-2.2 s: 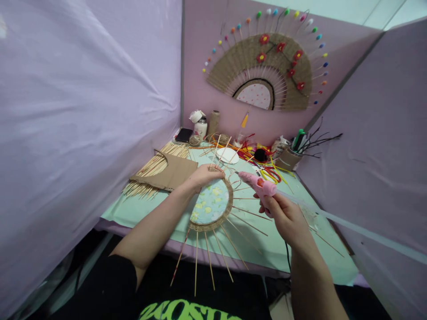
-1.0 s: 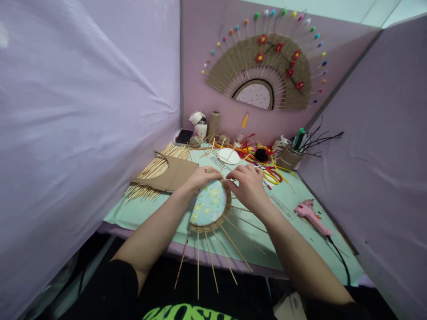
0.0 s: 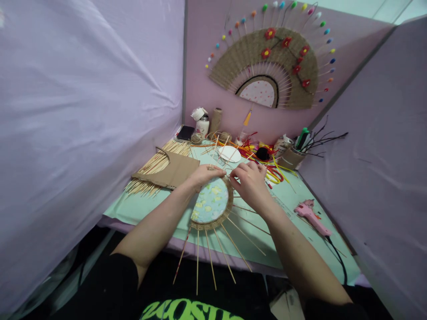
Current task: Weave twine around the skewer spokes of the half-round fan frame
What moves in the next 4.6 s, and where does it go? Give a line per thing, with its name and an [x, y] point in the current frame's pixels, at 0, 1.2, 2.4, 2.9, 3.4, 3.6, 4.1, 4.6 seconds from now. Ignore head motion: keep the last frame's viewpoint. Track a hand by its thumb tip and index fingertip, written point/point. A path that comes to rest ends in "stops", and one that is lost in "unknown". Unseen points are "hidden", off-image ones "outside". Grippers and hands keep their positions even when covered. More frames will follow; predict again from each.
right hand: [232, 175]/[233, 179] [231, 180]/[228, 181] [236, 179]/[231, 178] [243, 175]/[238, 173] [238, 183]/[229, 176] stops

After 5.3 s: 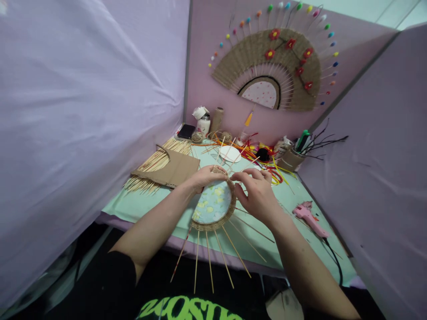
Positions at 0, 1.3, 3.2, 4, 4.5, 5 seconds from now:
half-round fan frame with skewer spokes: [214, 203] [216, 191] [205, 183] [209, 185] [218, 184] [227, 192]
left hand: [231, 179]/[227, 174] [226, 171]/[227, 167] [215, 165]/[228, 171] [220, 168]/[230, 171] [220, 162]/[217, 157] [227, 168]/[224, 158]
right hand: [236, 184]/[231, 181] [233, 183]/[231, 176] [275, 168]/[275, 168] [264, 167]/[264, 165] [230, 183]/[229, 183] [244, 172]/[243, 165]

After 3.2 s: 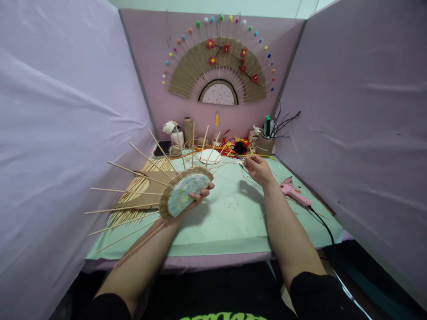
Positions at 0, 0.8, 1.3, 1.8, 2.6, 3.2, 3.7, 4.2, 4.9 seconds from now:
half-round fan frame with skewer spokes: [187, 194] [192, 195] [202, 191] [211, 196] stops
left hand: [191, 175]/[206, 176] [197, 175]/[208, 175] [195, 170]/[193, 165] [202, 174]/[200, 165] [196, 165]/[199, 163] [201, 166]/[201, 169] [201, 166]/[203, 168] [203, 168]/[203, 170] [206, 167]/[204, 170]
right hand: [246, 159]/[247, 159] [238, 161]/[238, 160] [214, 185]/[214, 186] [221, 172]/[219, 165] [216, 173]/[210, 167] stops

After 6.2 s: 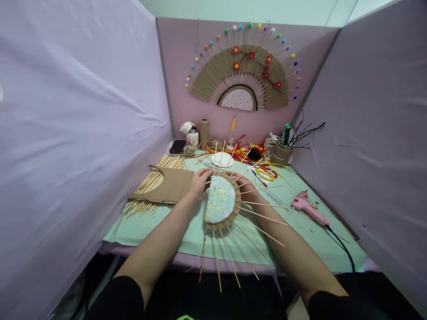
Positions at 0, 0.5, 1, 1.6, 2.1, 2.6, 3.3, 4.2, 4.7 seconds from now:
half-round fan frame with skewer spokes: [222, 199] [222, 200] [222, 199] [219, 196] [170, 176] [182, 207] [191, 219] [204, 194] [208, 207]
loose length of jute twine: hidden hidden hidden hidden [205, 170] [210, 166] [215, 161] [234, 170] [232, 159]
left hand: [215, 170]/[212, 171] [215, 170]/[216, 168] [215, 170]/[210, 171] [215, 173]/[208, 169] [167, 157]/[169, 151] [195, 176]/[196, 174] [210, 190]/[211, 183] [203, 171]/[203, 163] [214, 183]/[215, 175]
right hand: [228, 178]/[224, 173] [229, 178]/[224, 174] [229, 178]/[224, 173] [229, 178]/[225, 173] [235, 174]/[231, 173] [194, 174]/[193, 170] [223, 159]/[221, 156] [236, 168]/[238, 170] [237, 146]/[240, 149]

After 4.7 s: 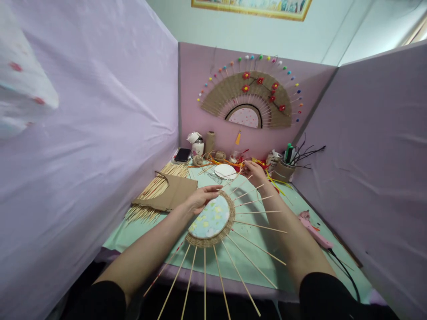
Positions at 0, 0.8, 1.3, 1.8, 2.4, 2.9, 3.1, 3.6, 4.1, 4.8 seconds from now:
half-round fan frame with skewer spokes: [211, 219] [214, 208] [212, 214] [212, 217] stops
ball of jute twine: [197, 160] [197, 160] [197, 160] [197, 160] [201, 153] [231, 179] [233, 185] [231, 189] [233, 187] [225, 186]
loose length of jute twine: [237, 172] [239, 190] [235, 192] [225, 183] [225, 183] hidden hidden hidden hidden hidden
left hand: [220, 195]/[222, 187] [210, 187]/[209, 181] [211, 195]/[208, 187] [200, 160]/[195, 156] [201, 159]/[197, 152] [222, 185]/[224, 178] [222, 188]/[228, 182] [219, 191]/[220, 190] [221, 191]/[221, 175] [222, 195]/[222, 176]
right hand: [244, 161]/[246, 163] [248, 187]/[251, 189] [246, 200]/[247, 200] [249, 192]/[246, 188] [246, 189]/[243, 187] [231, 192]/[233, 167] [231, 194]/[228, 177] [231, 197]/[231, 184] [236, 194]/[229, 183] [227, 194]/[229, 185]

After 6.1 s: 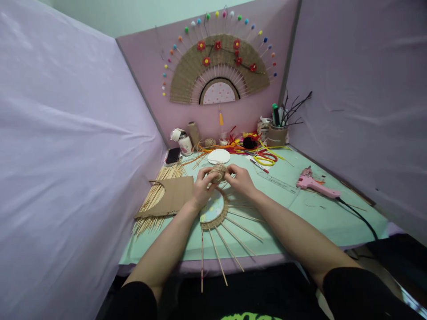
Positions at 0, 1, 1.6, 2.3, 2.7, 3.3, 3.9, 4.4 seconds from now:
half-round fan frame with skewer spokes: [213, 208] [213, 208] [213, 208] [204, 194] [200, 194] [194, 192] [216, 205] [219, 203]
ball of jute twine: [218, 173] [179, 149] [183, 155] stops
loose length of jute twine: hidden [275, 143] [263, 151] [250, 160] [251, 163] [252, 163] [248, 166] [248, 166]
left hand: [217, 181]/[219, 175] [178, 144]/[179, 145] [209, 185]/[201, 180] [206, 177]/[205, 180] unknown
right hand: [226, 174]/[226, 175] [276, 147]/[277, 150] unknown

